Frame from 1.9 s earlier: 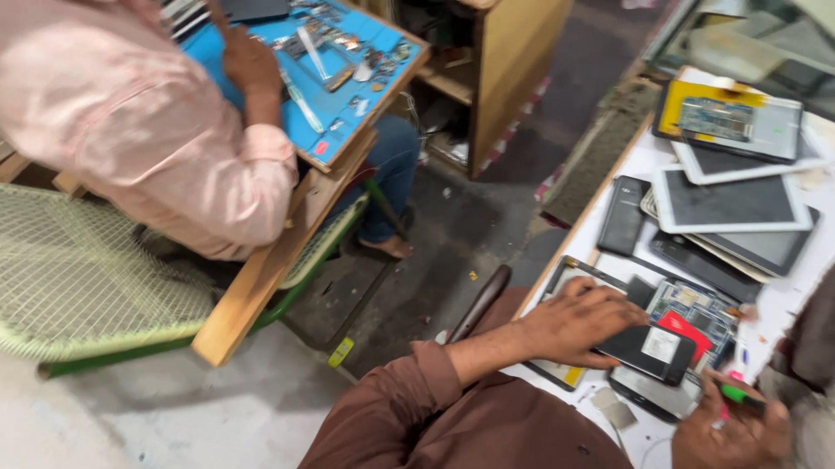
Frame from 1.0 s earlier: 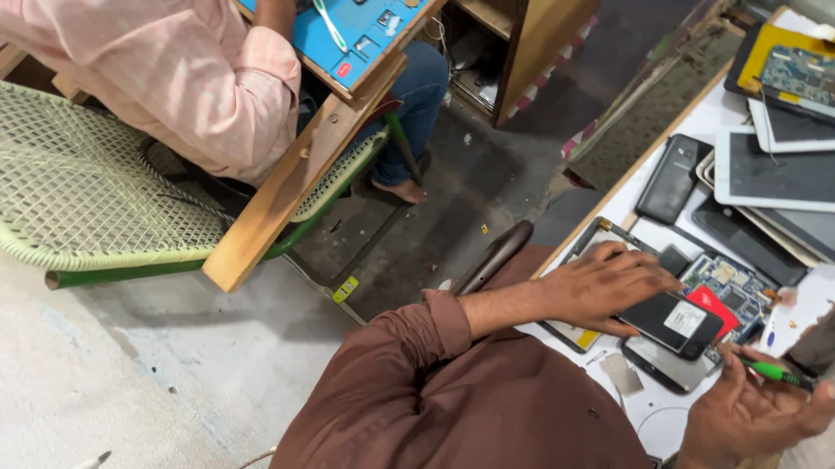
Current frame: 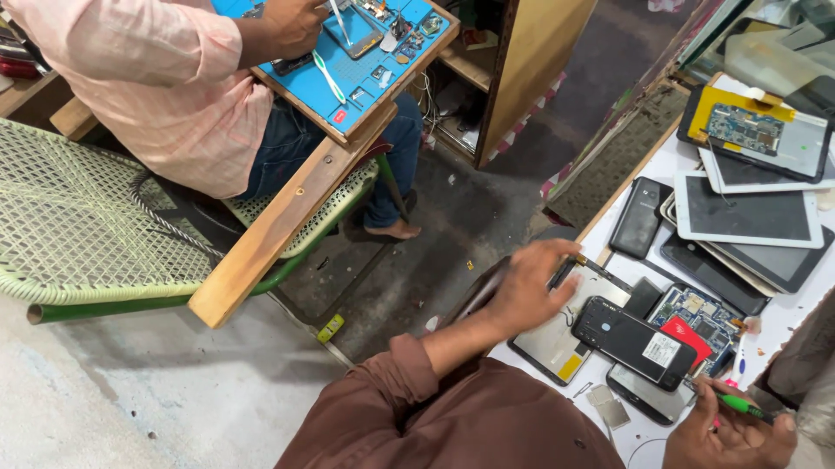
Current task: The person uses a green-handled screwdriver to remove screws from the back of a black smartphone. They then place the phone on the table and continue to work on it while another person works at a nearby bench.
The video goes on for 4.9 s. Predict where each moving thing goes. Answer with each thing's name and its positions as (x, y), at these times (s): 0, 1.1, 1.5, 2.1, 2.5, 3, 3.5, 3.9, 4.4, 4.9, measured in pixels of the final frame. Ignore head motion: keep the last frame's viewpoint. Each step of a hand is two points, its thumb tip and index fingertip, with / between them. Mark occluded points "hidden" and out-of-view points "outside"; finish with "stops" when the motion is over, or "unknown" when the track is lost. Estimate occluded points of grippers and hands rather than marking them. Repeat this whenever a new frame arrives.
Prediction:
green-handled screwdriver: (738, 404) (726, 405) (728, 405) (722, 396) (725, 399) (736, 395) (735, 398) (738, 394) (736, 398) (734, 402)
left hand: (575, 277)/(573, 250) (612, 323)/(615, 294) stops
right hand: (707, 392)/(770, 417) (706, 392)/(762, 419) (693, 391)/(766, 420) (687, 388)/(758, 409) (700, 394)/(759, 415) (706, 388)/(764, 416) (726, 395)/(749, 402) (749, 389)/(715, 388) (710, 386)/(774, 412) (701, 388)/(782, 418)

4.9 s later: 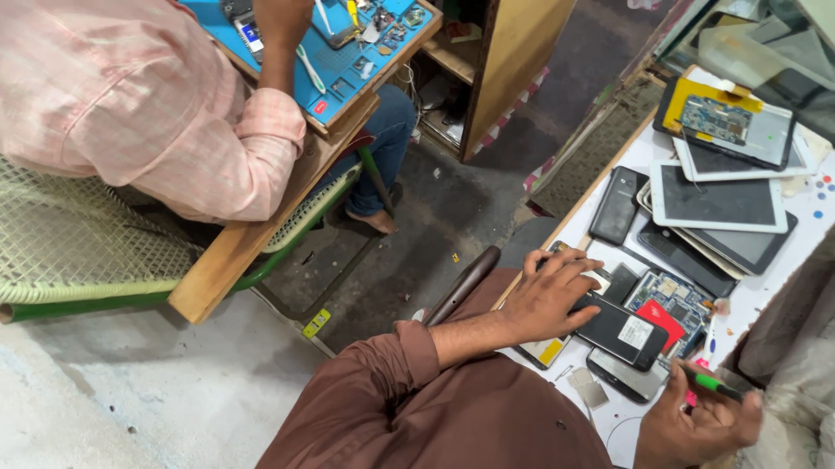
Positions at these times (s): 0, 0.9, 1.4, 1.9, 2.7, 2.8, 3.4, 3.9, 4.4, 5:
green-handled screwdriver: (710, 383) (684, 381) (693, 382) (676, 376) (683, 381) (678, 379) (691, 375) (707, 373) (725, 375) (723, 380)
right hand: (679, 371)/(754, 397) (667, 375)/(711, 393) (676, 376)/(727, 390) (661, 370)/(709, 385) (653, 367)/(714, 392) (656, 371)/(709, 392) (671, 364)/(714, 381) (685, 361)/(731, 372) (742, 361)/(709, 361) (751, 366)/(699, 365)

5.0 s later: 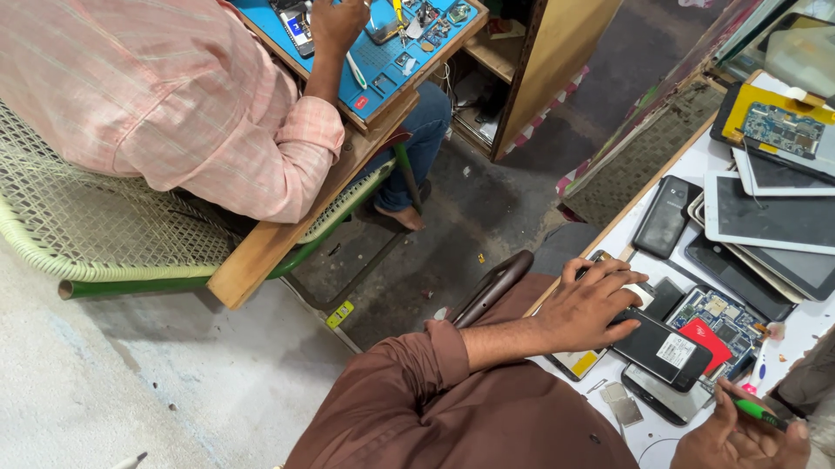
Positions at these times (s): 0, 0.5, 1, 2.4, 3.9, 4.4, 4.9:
green-handled screwdriver: (753, 409) (740, 409) (752, 410) (734, 415) (767, 430) (772, 427) (778, 423)
left hand: (632, 328)/(633, 308) (631, 329)/(630, 311) (630, 328)/(628, 309) (632, 338)/(632, 317) (522, 217)/(518, 201) (401, 190)/(375, 155) (404, 171)/(396, 158)
right hand: (787, 398)/(727, 390) (747, 399)/(753, 396) (774, 396)/(741, 380) (711, 406)/(774, 430) (741, 370)/(766, 364) (756, 385)/(797, 381) (756, 412)/(824, 437)

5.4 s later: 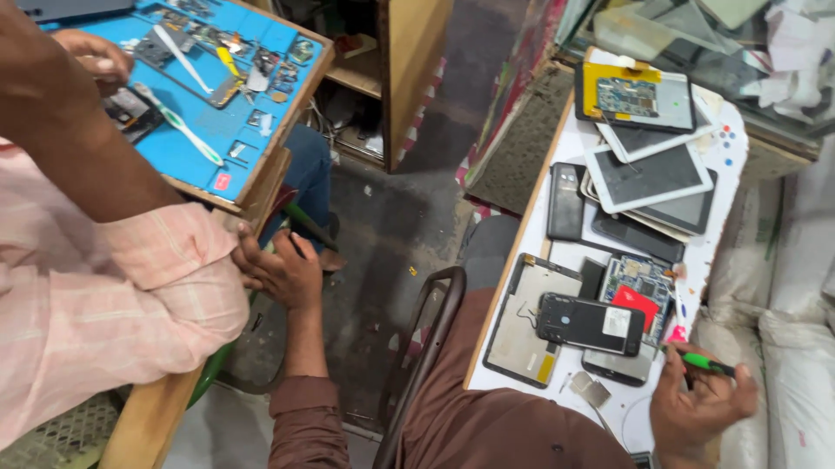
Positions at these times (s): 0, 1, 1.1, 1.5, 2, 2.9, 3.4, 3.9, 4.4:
green-handled screwdriver: (698, 362) (689, 346) (694, 349) (704, 357) (695, 363) (668, 372) (654, 370) (660, 381) (662, 368)
left hand: (290, 230)/(282, 230) (297, 236)/(288, 233) (302, 228)/(290, 223) (327, 131)/(331, 122) (278, 242)/(266, 243) (284, 243)/(273, 241) (523, 340)/(526, 322) (574, 373)/(586, 326) (575, 364)/(584, 319)
right hand: (673, 356)/(737, 368) (636, 325)/(668, 312) (634, 326)/(661, 312) (632, 332)/(654, 319) (669, 364)/(717, 373) (643, 366)/(705, 376) (627, 359)/(687, 374) (636, 381)/(693, 387) (637, 370)/(699, 372)

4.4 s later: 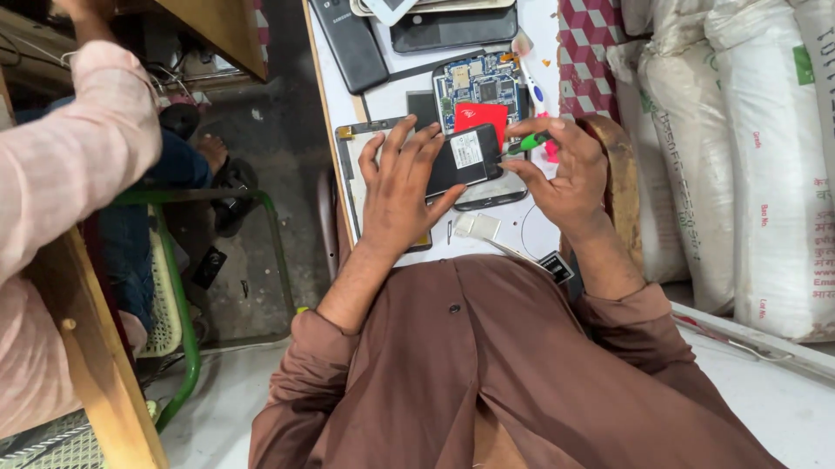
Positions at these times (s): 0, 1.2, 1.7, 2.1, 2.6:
green-handled screwdriver: (528, 143) (588, 126) (595, 112) (600, 101) (609, 92)
left hand: (461, 189)/(439, 138) (452, 182)/(423, 129) (470, 185)/(451, 132) stops
right hand: (516, 159)/(556, 124) (566, 135)/(639, 109) (527, 19)/outside (556, 51)/(537, 62) (557, 55)/(560, 45)

